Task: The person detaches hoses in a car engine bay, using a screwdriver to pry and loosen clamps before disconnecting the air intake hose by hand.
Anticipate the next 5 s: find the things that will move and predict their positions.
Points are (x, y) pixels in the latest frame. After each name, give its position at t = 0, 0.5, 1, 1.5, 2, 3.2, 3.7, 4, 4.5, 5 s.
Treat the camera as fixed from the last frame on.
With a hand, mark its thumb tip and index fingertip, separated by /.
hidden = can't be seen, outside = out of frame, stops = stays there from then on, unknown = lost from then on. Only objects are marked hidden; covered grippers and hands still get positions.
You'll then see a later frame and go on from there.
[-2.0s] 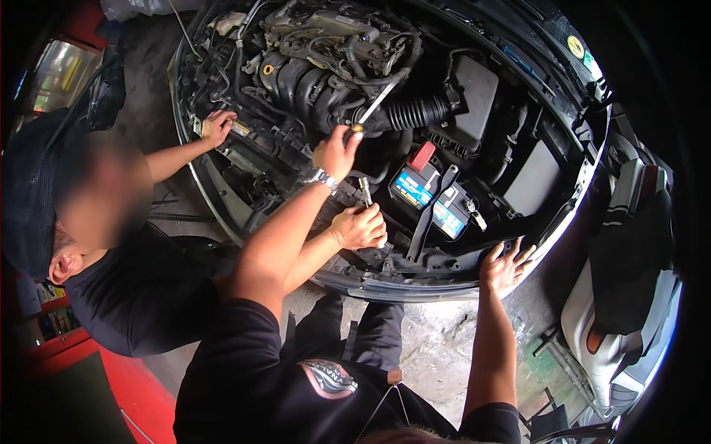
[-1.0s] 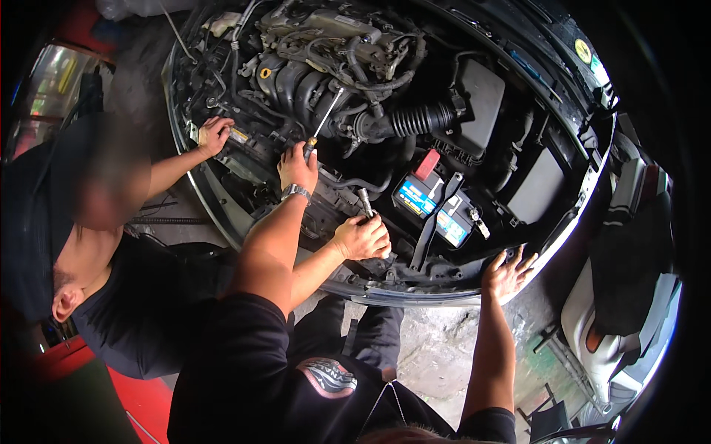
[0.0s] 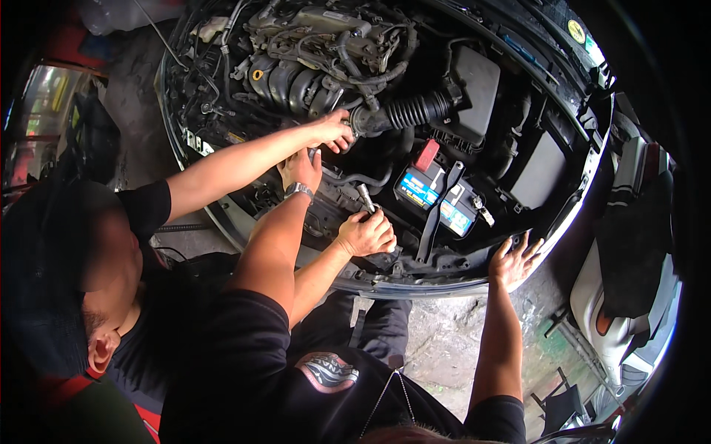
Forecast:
yellow and black handled screwdriver: (330, 109) (323, 125) (321, 130) (320, 129) (321, 127) (323, 132) (318, 134) (314, 137) stops
left hand: (319, 152)/(304, 144) (322, 158)/(308, 154) (316, 151)/(306, 146) (318, 152)/(306, 147) (317, 151)/(306, 146) (320, 156)/(309, 149) (316, 164)/(303, 155) stops

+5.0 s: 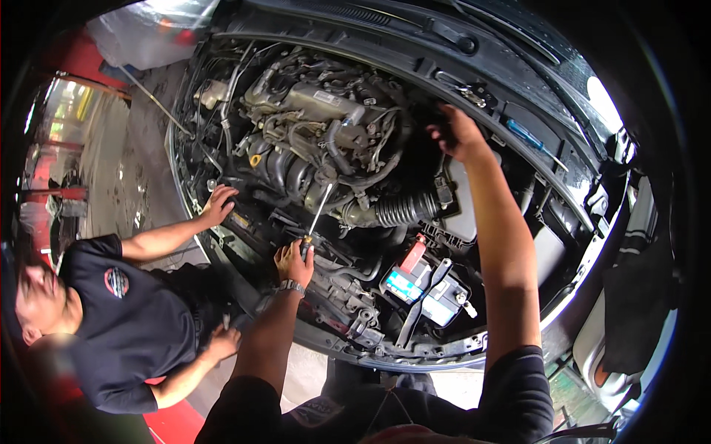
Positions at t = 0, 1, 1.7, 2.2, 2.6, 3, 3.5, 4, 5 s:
yellow and black handled screwdriver: (313, 224) (315, 222) (323, 209) (329, 219) (332, 214) (322, 213) (316, 223) stops
left hand: (311, 248)/(300, 240) (313, 247)/(302, 239) (343, 216)/(363, 227) (371, 211)/(403, 215) (376, 213)/(393, 218) (374, 226)/(381, 216) (313, 246)/(304, 238) (314, 243)/(305, 237) (308, 239)/(299, 232)
right hand: (438, 106)/(432, 110) (441, 114)/(442, 122) (452, 131)/(453, 141) (460, 148)/(459, 139) (423, 227)/(419, 204) (404, 223)/(389, 191) (395, 218)/(386, 199) (385, 220)/(367, 191) (380, 215)/(357, 187)

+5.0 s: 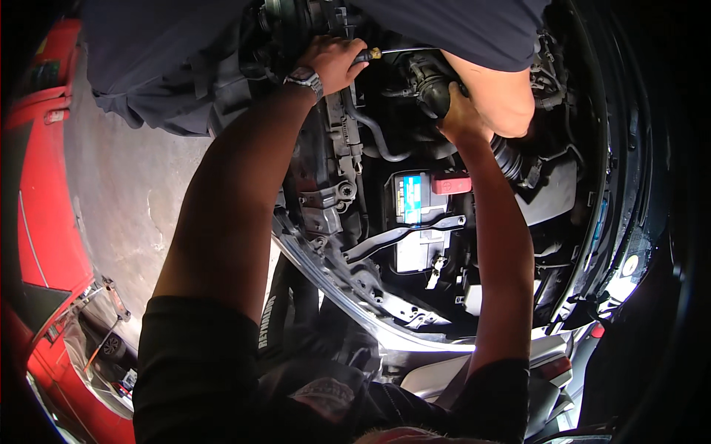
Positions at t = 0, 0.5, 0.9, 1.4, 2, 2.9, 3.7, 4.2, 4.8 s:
yellow and black handled screwdriver: (391, 51) hidden hidden hidden hidden hidden hidden (425, 68) (398, 51)
ribbed black air intake hose: (475, 131) (480, 138) (483, 143) (467, 122) (498, 154) stops
left hand: (364, 61)/(362, 47) (355, 68)/(359, 62) (365, 61)/(364, 52) (353, 66)/(353, 52) (348, 60)/(350, 43) (353, 60)/(356, 41) (517, 216)/(514, 212) (498, 202)/(515, 203) (456, 105)/(464, 146)
right hand: (445, 120)/(457, 80) (437, 129)/(445, 89) (443, 130)/(453, 95) (442, 134)/(455, 97) (430, 206)/(453, 185) (468, 219)/(470, 216) (460, 234)/(472, 228) (479, 320)/(504, 313) (523, 257)/(539, 249)

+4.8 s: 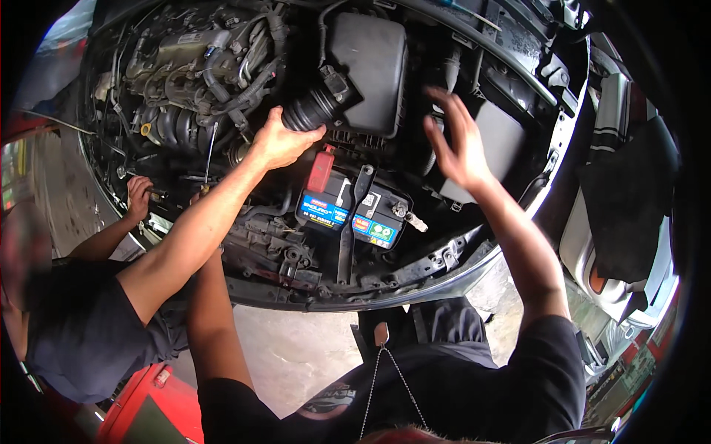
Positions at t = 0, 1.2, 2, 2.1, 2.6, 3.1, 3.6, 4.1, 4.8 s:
black rubber breather hose: (218, 90) (218, 90) (218, 90) (218, 90) (235, 90) (245, 88) (252, 86) (253, 85) (239, 85)
left hand: (271, 122)/(314, 124) (297, 137)/(326, 116) (302, 102)/(333, 103) (293, 125)/(314, 112) (218, 191)/(206, 188) unknown
right hand: (433, 119)/(435, 91) (389, 24)/(391, 29) (412, 49)/(423, 35) (372, 62)/(378, 36) (244, 129)/(270, 115) (262, 126)/(282, 115) (290, 127)/(294, 128) (281, 131)/(293, 123) (264, 114)/(288, 104)

